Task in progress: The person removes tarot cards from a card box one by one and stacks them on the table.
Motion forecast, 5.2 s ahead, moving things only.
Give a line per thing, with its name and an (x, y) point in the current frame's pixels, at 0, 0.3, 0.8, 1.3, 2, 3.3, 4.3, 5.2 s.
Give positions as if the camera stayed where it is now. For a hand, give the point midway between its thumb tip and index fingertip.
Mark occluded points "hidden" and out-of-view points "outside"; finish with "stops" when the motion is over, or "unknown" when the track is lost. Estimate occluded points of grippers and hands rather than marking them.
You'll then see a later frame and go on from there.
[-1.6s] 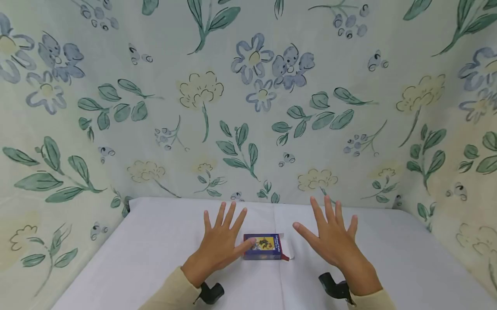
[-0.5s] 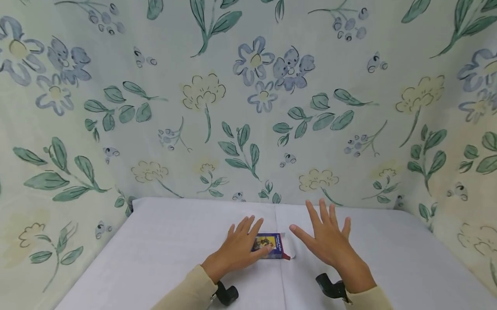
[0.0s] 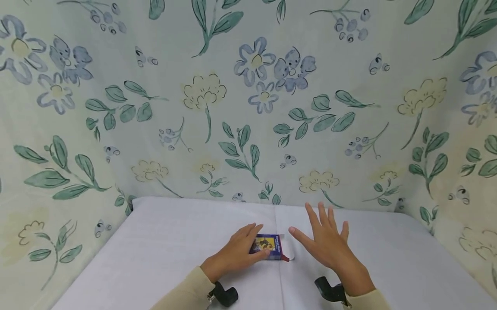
purple tarot card box: (266, 246) (267, 246) (267, 246) (265, 245) (261, 243) (257, 246) stops
left hand: (271, 239) (272, 243) (269, 246) (268, 246) (264, 245) (264, 250) stops
right hand: (303, 218) (303, 218) (299, 220) (301, 217) (298, 219) (282, 235) (275, 242) (276, 243)

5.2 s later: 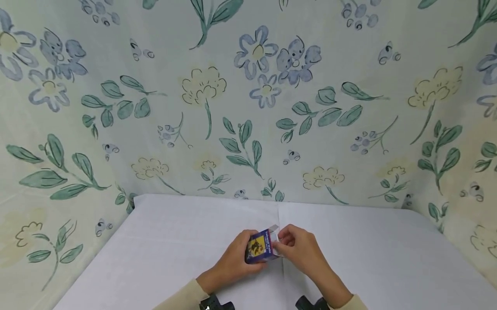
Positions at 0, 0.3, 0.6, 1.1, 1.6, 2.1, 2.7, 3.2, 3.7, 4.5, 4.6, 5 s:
white tarot card with blue band: hidden (277, 242) (279, 241) (282, 240) (284, 238) (289, 235) (297, 231) (303, 226) (309, 222) (315, 227) stops
right hand: (279, 243) (283, 241) (286, 239) (293, 236) (301, 231) (310, 225) (318, 218) (322, 211) (324, 203) (326, 210) (326, 211) (329, 215)

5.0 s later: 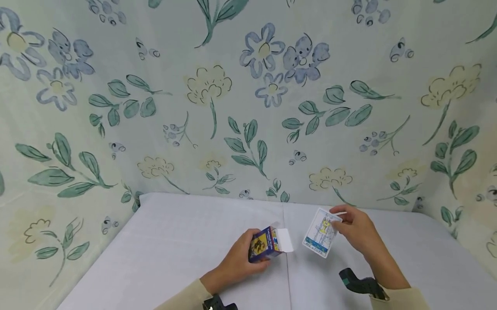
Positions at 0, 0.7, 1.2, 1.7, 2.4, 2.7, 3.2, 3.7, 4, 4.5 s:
white tarot card with blue band: (322, 232) (322, 239) (320, 244) (320, 247) (322, 252) (322, 253) (323, 255) stops
right hand: (336, 218) (333, 221) (329, 226) (329, 230) (332, 237) (332, 239) (332, 241) stops

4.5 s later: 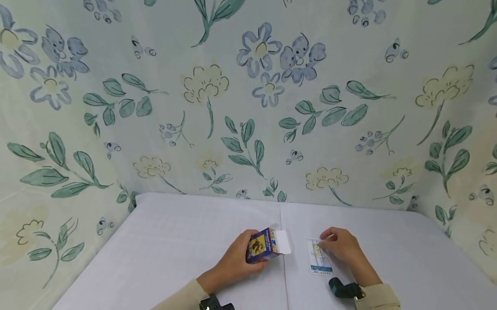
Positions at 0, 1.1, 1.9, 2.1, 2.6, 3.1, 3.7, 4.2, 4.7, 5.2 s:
right hand: (327, 243) (321, 233) (305, 224) (303, 223) (293, 224) (283, 229) (280, 235) (279, 237) stops

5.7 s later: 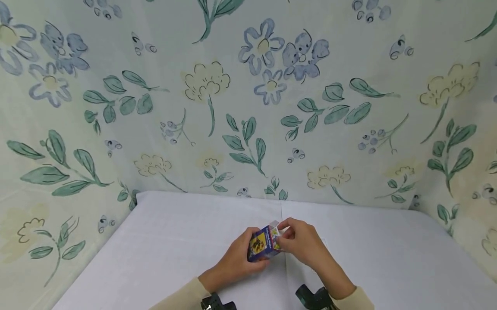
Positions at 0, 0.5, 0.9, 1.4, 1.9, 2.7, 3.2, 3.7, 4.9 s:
colorful tarot card with yellow wheel: (275, 236) (276, 236) (278, 235) (280, 235) (283, 233) (288, 229) (292, 225) (299, 231) (316, 235)
right hand: (281, 236) (283, 233) (285, 231) (289, 228) (296, 224) (310, 219) (315, 216) (318, 216) (324, 217)

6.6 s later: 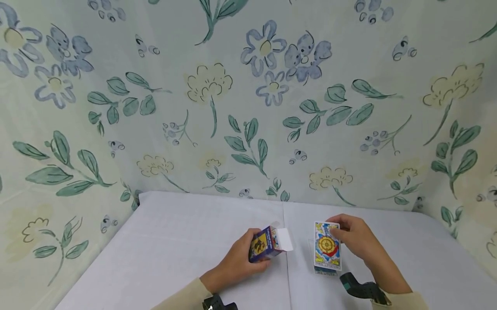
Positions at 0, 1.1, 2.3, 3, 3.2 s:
colorful tarot card with yellow wheel: (327, 245) (326, 253) stops
right hand: (334, 228) (332, 236) (330, 240) stops

